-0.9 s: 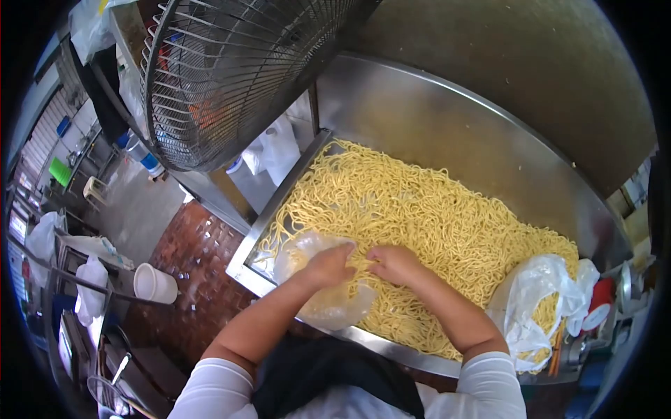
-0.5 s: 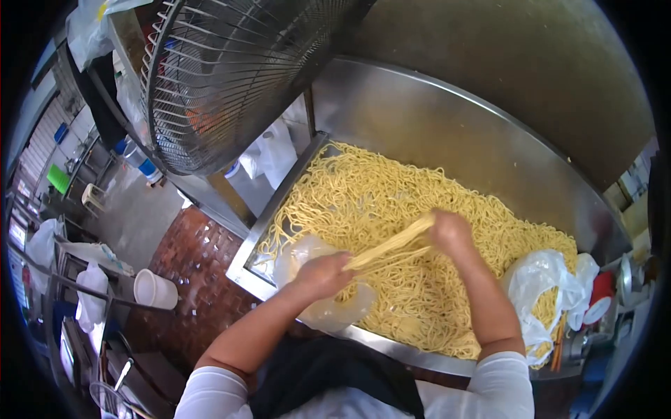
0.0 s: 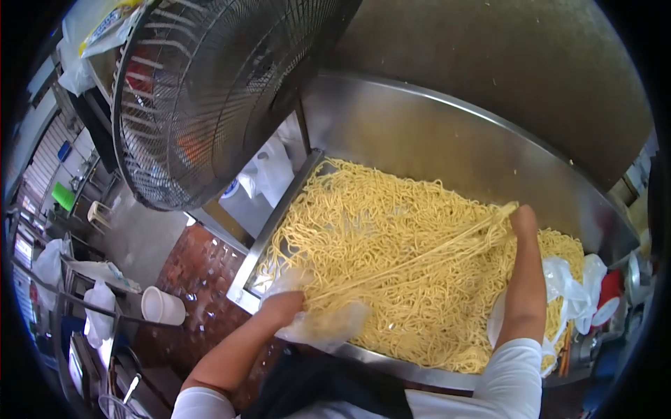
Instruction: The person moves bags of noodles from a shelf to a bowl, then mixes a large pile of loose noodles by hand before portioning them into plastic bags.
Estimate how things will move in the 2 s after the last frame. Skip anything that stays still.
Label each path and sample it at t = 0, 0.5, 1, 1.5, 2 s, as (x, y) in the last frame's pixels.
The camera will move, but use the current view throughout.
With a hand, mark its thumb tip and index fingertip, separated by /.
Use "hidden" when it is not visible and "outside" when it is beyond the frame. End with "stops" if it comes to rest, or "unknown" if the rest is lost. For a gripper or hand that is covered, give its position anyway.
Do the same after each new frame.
bunch of yellow noodles: (419, 258) (356, 224) (330, 253) (355, 273) (374, 263)
left hand: (307, 307)/(299, 303) (307, 308)/(303, 296) (285, 273)/(295, 275) (361, 274)/(359, 240) (363, 277)/(375, 251)
right hand: (512, 208)/(513, 205) (382, 205)/(380, 173) (359, 248)/(355, 240) (305, 319)/(301, 308) (386, 267)/(391, 241)

